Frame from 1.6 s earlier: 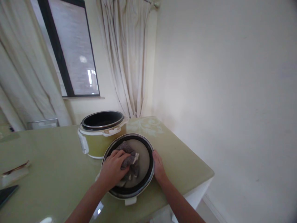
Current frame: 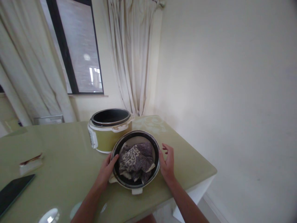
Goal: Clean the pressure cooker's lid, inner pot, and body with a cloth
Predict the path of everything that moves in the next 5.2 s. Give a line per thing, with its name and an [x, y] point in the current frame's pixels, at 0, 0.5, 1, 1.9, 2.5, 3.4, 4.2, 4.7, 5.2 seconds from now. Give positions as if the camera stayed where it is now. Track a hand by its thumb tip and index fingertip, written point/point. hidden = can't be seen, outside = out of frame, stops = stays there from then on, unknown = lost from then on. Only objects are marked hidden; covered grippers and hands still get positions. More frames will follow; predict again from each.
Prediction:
gray-purple patterned cloth: [136, 161] [133, 157] [129, 156] [127, 156] [136, 148] [139, 150] [148, 149] [140, 185] [120, 149]
left hand: [119, 154]/[118, 151] [119, 156]/[121, 154] [120, 155]/[121, 151] [119, 157]/[121, 153] [120, 156]/[122, 153] [120, 157]/[122, 153] [120, 157]/[121, 154] [112, 153]/[120, 154] unknown
right hand: [161, 150]/[162, 144] [132, 163]/[132, 149] [126, 154]/[123, 151] [125, 164]/[123, 152] [136, 154]/[132, 144] [137, 152]/[136, 141] [147, 153]/[143, 143] [142, 194]/[132, 178] [123, 147]/[119, 139]

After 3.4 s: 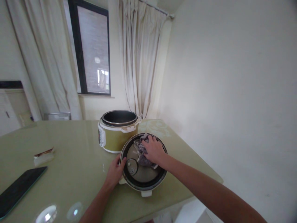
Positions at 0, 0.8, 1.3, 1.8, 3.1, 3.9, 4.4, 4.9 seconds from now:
gray-purple patterned cloth: [145, 152] [154, 152] [146, 187] [127, 149] [139, 148] [141, 151] [143, 175] [152, 157]
left hand: [127, 157]/[128, 154] [126, 157]/[127, 155] [120, 152]/[126, 154] unknown
right hand: [143, 154]/[142, 143] [152, 156]/[149, 146] [147, 196]/[137, 179] [129, 148]/[126, 140] [139, 147]/[138, 139] [140, 147]/[139, 140] [140, 174]/[138, 165] [144, 154]/[146, 147]

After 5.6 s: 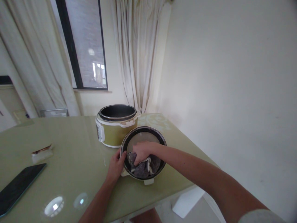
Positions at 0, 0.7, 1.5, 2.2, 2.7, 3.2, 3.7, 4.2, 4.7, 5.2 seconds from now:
gray-purple patterned cloth: [144, 165] [147, 150] [143, 160] [156, 157] [146, 166] [145, 148] [159, 151] [151, 159] [141, 150] [150, 146]
right hand: [134, 166]/[136, 157] [141, 145]/[144, 140] [133, 157]/[136, 148] [149, 154]/[149, 147] [136, 164]/[138, 154] [138, 141]/[142, 136] [152, 151]/[151, 147] [144, 169]/[142, 161] [132, 146]/[135, 139] [144, 142]/[145, 137]

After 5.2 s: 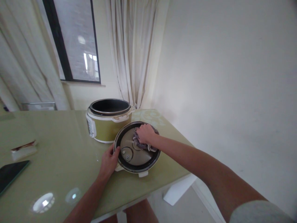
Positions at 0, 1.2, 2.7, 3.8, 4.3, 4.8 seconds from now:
gray-purple patterned cloth: [144, 141] [140, 151] [130, 144] [141, 145] [147, 142] [137, 150]
round pressure cooker lid: [137, 147] [136, 149] [150, 150] [140, 148] stops
left hand: [120, 146]/[121, 144] [134, 152]/[130, 135] [124, 128]/[124, 121] [137, 134]/[132, 122] [148, 151]/[150, 136] [127, 152]/[138, 147]
right hand: [138, 137]/[140, 132] [154, 141]/[153, 135] [157, 143]/[157, 127] [150, 132]/[147, 124] [155, 143]/[156, 135] [154, 149]/[158, 134]

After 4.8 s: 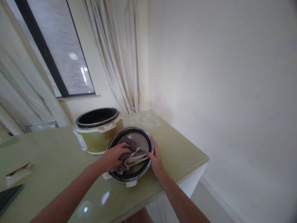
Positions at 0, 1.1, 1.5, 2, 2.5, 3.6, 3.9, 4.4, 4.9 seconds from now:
gray-purple patterned cloth: [130, 157] [136, 173] [117, 153] [138, 156] [124, 172] [109, 155] [109, 156] [120, 158] [136, 144]
round pressure cooker lid: [130, 155] [127, 158] [124, 159] [124, 161] [122, 161] [140, 128] [143, 122] stops
left hand: [119, 161]/[132, 154] [134, 174]/[137, 170] [111, 151]/[119, 144] [137, 149]/[140, 143] [115, 170]/[125, 163] [104, 157]/[103, 150] [104, 157]/[104, 150] [114, 155]/[113, 149] [109, 119]/[106, 120]
right hand: [147, 154]/[150, 136] [151, 147]/[148, 138] [144, 157]/[143, 141] stops

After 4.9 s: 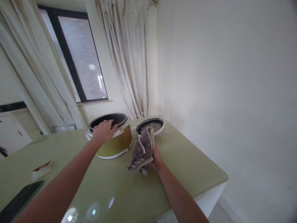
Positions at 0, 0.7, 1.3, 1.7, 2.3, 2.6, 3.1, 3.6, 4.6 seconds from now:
gray-purple patterned cloth: [143, 152] [146, 145] [174, 144] [177, 141] [147, 153] [142, 178] [131, 153] [137, 164] [147, 219]
gold inner pot with black interior: [108, 123] [104, 107] [133, 190] [142, 196] outside outside outside outside [141, 197]
left hand: [117, 125]/[115, 125] [89, 94]/[87, 105] [130, 199]/[132, 206] [140, 206]/[144, 210] [134, 170]/[132, 155] [119, 145]/[121, 145] [122, 107]/[125, 110] [86, 145]/[76, 148] [125, 192]/[122, 196]
right hand: [148, 142]/[146, 142] [151, 139]/[151, 140] [177, 144]/[178, 142] [182, 140]/[180, 136] [157, 144]/[156, 138] [158, 142]/[158, 140] [125, 137]/[128, 119] [167, 137]/[166, 135] outside/[160, 197]

